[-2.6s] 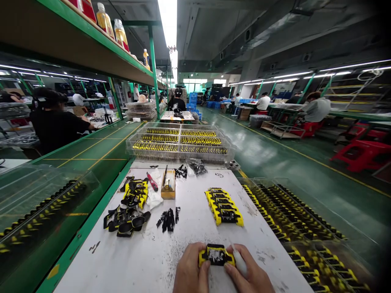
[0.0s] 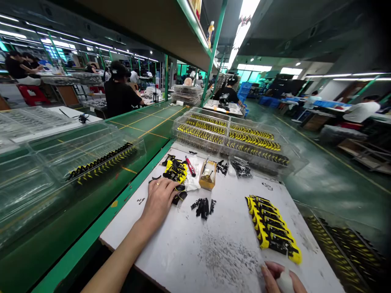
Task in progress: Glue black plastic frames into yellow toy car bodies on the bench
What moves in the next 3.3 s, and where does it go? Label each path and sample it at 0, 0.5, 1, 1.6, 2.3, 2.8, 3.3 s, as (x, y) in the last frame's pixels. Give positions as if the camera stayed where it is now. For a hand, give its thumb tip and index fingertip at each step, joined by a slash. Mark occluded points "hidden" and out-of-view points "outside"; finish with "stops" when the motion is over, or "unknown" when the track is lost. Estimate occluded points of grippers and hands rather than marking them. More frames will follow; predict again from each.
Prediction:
white glue bottle: hidden (245, 233) (240, 230) (235, 231) (242, 232) (253, 229) (240, 234)
yellow and black toy car body: (179, 190) (203, 205) (210, 224) (210, 215) (214, 214) (219, 214) (208, 218)
yellow and black toy car body: hidden hidden (198, 241) (192, 218) (198, 218) (168, 193) (163, 196)
left hand: (177, 190)/(180, 184) (196, 205)/(202, 200) (207, 222)/(205, 196) (193, 223)/(190, 205) (196, 228)/(197, 210) (168, 200)/(163, 188) (191, 209)/(187, 197)

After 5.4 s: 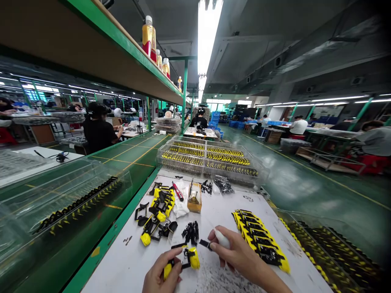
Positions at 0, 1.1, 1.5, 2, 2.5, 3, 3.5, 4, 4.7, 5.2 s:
white glue bottle: (222, 239) (226, 259) (215, 268) (215, 268) (215, 276) (209, 275) (208, 273) (210, 266) stops
small black plastic frame: (205, 243) (203, 256) (201, 256) (200, 255) (193, 262) (191, 261) (191, 261) (192, 262) (196, 263) (197, 267)
right hand: (212, 242)/(211, 244) (215, 257)/(214, 259) (217, 262)/(209, 264) (217, 260)/(208, 260) (210, 267)/(203, 267) (207, 267)/(199, 261) (208, 266)/(200, 260) (207, 262)/(202, 262) (209, 264)/(206, 264) (209, 267)/(206, 267)

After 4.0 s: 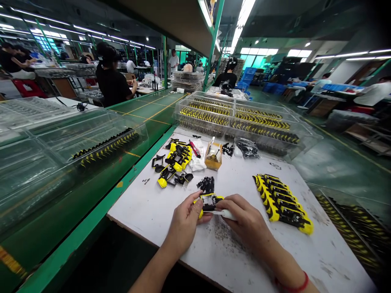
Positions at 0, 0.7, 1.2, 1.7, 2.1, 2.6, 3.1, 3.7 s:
white glue bottle: (227, 214) (226, 213) (225, 213) (241, 208) (237, 205) stops
small black plastic frame: (208, 208) (212, 209) (213, 213) stops
left hand: (203, 198)/(204, 191) (206, 199)/(210, 197) (209, 201)/(213, 199) (214, 209)/(209, 195) (213, 208)/(205, 194) stops
right hand: (224, 211)/(218, 209) (225, 213)/(222, 212) (224, 215)/(222, 214) (230, 207)/(229, 209) (224, 209)/(220, 202) stops

